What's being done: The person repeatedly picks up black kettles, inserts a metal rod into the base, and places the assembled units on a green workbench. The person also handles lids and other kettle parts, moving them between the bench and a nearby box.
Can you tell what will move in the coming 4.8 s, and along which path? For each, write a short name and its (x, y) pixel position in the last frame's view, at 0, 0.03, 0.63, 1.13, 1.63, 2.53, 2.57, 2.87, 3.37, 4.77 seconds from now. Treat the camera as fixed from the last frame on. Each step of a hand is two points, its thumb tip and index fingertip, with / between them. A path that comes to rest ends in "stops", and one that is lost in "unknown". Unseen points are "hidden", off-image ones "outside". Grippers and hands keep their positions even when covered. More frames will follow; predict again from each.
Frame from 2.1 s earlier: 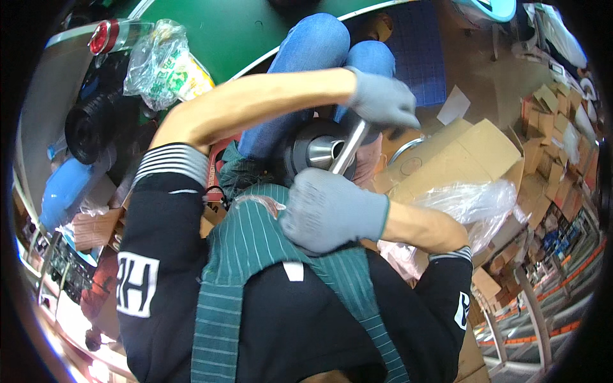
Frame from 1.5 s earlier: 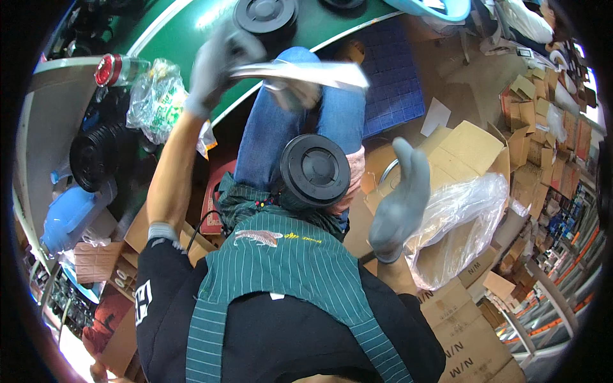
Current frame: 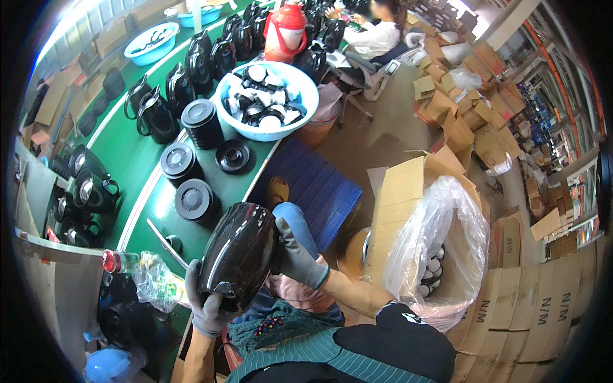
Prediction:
black kettle: (236, 254) (233, 253) (120, 160) (137, 139) stops
black kettle: (94, 191) (94, 191) (94, 191) (92, 191) (102, 182) (230, 297) (227, 296) (214, 283) (212, 267) (235, 291)
round black base cap: (234, 156) (234, 156) (234, 156) (234, 156) (234, 156) (234, 156) (234, 156) (233, 156) (236, 183) (276, 268)
left hand: (240, 298)/(218, 290) (236, 295)/(215, 288) (123, 165)/(108, 160) (103, 191)/(90, 182) (118, 209)/(111, 195) (223, 313)/(217, 285) (217, 306)/(217, 283) (209, 293)/(214, 275) (212, 282)/(215, 262) (230, 304)/(236, 277)
right hand: (283, 220)/(252, 224) (278, 217)/(248, 224) (300, 209)/(268, 222) (292, 213)/(262, 228) (224, 250)/(210, 234) (278, 314)/(270, 299) (276, 316)/(264, 302) (240, 157)/(252, 158) (235, 190)/(245, 177) (290, 310)/(269, 246)

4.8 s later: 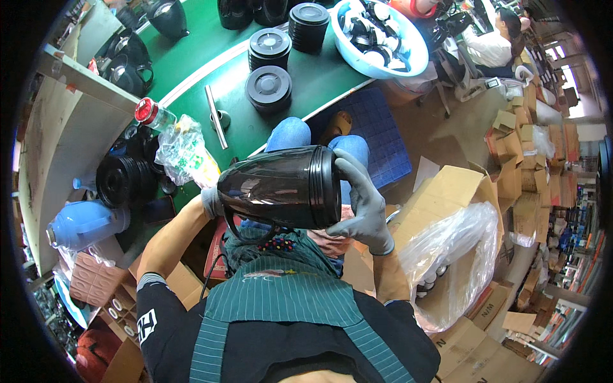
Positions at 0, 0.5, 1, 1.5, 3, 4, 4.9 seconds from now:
metal T-handle wrench: (217, 118) (217, 118) (217, 118) (217, 118) (207, 99) (307, 195) (324, 217)
black kettle: (276, 188) (286, 185) (281, 188) (279, 183) (303, 211) (298, 225) (298, 225)
round black base cap: (328, 187) (345, 183) (345, 191) (344, 181) (307, 195) (305, 214) (305, 214)
left hand: (253, 201)/(273, 177) (251, 188)/(261, 162) (244, 178)/(249, 158) (247, 182)/(249, 152) (209, 112)/(201, 101) (318, 214)/(318, 171) (376, 184)/(368, 197)
right hand: (319, 235)/(337, 160) (346, 186)/(340, 158) (351, 197)/(343, 143) (339, 189)/(338, 146) (305, 221)/(317, 167) (319, 150)/(300, 146) (288, 279)/(296, 265)

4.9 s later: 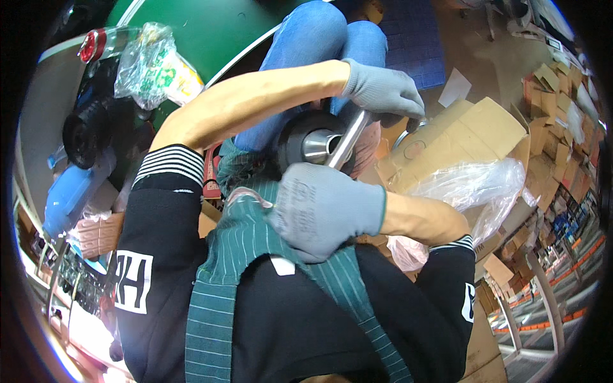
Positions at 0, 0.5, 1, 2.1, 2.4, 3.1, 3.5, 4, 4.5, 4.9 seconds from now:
metal T-handle wrench: (343, 144) (328, 148) hidden (295, 119) (298, 121) (318, 136) (324, 111) outside outside outside
black kettle: (308, 148) (308, 148) (308, 148) (308, 148) (308, 148) (308, 148) (308, 148) (307, 172) (371, 80) (274, 41)
round black base cap: (312, 142) (312, 142) (312, 142) (312, 142) (312, 142) (312, 142) (312, 142) (309, 175) (454, 96) hidden
left hand: (420, 113)/(403, 123) (306, 9)/outside (322, 112)/(313, 112) (293, 140)/(254, 141) (281, 133)/(254, 127) (283, 136)/(286, 97) (301, 115)/(289, 80) (202, 7)/(193, 23) (224, 90)/(208, 56) (248, 104)/(198, 56)
right hand: (290, 242)/(300, 221) (415, 52)/(332, 21) (387, 29)/(310, 5) (336, 41)/(334, 65) (356, 57)/(352, 87) (371, 175)/(369, 186) (405, 148)/(385, 118) (308, 216)/(329, 153) (444, 133)/(431, 75) (379, 57)/(350, 37)

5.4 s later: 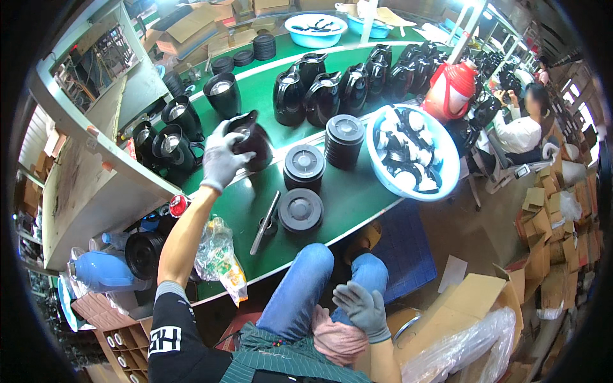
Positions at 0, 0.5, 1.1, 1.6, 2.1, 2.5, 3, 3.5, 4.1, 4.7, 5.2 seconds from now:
black kettle: (249, 144) (284, 108) (282, 115) stops
black kettle: (223, 95) (223, 95) (226, 121) (260, 242) (316, 312) (262, 292) (248, 274) (274, 296) (293, 303) (289, 311) (316, 313)
round black base cap: (300, 209) (300, 209) (300, 209) (300, 209) (300, 209) (300, 209) (304, 204) (306, 298) (344, 306) (340, 335) (369, 322)
left hand: (250, 156)/(242, 137) (285, 106)/(274, 84) (219, 125)/(218, 116) (218, 245)/(224, 243) (244, 314)/(254, 289) (245, 294)/(249, 273) (247, 296)/(253, 275) (267, 304)/(278, 283) (254, 287)/(256, 267) (260, 286)/(272, 277) (285, 308)/(295, 287)
right hand: (377, 291)/(349, 283) (378, 292)/(347, 283) (371, 285)/(342, 277) (296, 281)/(286, 253) (341, 344)/(356, 334) (296, 327)/(304, 313) (291, 224)/(307, 191) (296, 340)/(298, 289) (361, 324)/(351, 280) (339, 357)/(350, 308) (367, 329)/(365, 296)

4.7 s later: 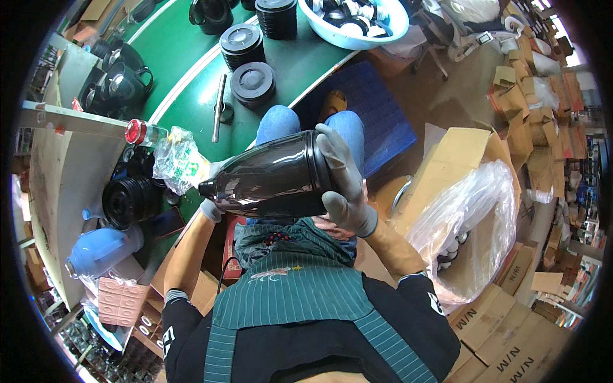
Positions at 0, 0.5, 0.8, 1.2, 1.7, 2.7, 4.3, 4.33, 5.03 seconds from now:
metal T-handle wrench: (220, 109) (220, 109) (220, 109) (220, 109) (220, 109) (220, 105) (314, 191) (313, 189) (210, 124)
black kettle: (268, 176) (295, 166) (276, 169) (280, 174) (268, 172) (302, 185) (302, 185) (302, 185) (301, 198)
round black base cap: (324, 170) (355, 159) (336, 166) (341, 165) (323, 159) (301, 169) (301, 169) (301, 169) (308, 189)
left hand: (237, 171)/(247, 158) (264, 176)/(268, 150) (244, 164)/(250, 148) (245, 169)/(245, 145) (244, 171)/(244, 150) (223, 112)/(210, 100) (393, 154)/(380, 184) (399, 155)/(384, 185) (221, 132)/(226, 140)
right hand: (330, 197)/(324, 136) (354, 163)/(340, 130) (356, 177)/(347, 137) (340, 167)/(334, 141) (331, 169)/(321, 137) (328, 148)/(319, 126) (280, 253)/(285, 244) (276, 250)/(277, 241) (310, 227)/(317, 177)

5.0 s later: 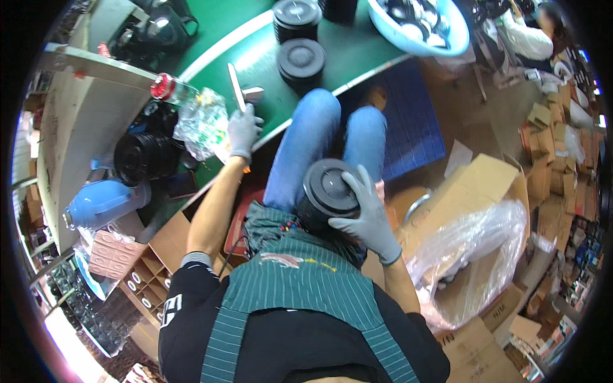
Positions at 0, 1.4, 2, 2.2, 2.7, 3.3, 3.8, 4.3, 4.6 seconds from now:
metal T-handle wrench: (240, 95) (259, 85) stops
black kettle: (328, 194) outside stops
black kettle: (168, 29) (168, 29) (187, 15) (225, 24) (281, 146) (240, 146) (273, 149) (292, 158) (300, 146)
round black base cap: (301, 58) (301, 58) (301, 58) (301, 58) (301, 58) (304, 58) (309, 132) (349, 163) (366, 148)
left hand: (251, 105)/(254, 114) outside (186, 28)/(184, 17) (215, 54)/(216, 43) (248, 167)/(242, 137) (246, 160)/(246, 136) (258, 155)/(272, 136) (260, 148)/(275, 141) (258, 143)/(265, 119)
right hand: (329, 225)/(347, 175) (330, 115)/(291, 121) (305, 114)/(281, 113) (269, 88)/(257, 34) (314, 197)/(330, 172) (289, 77)/(304, 38) (307, 171)/(303, 105) (327, 209)/(348, 137) (378, 157)/(361, 114)

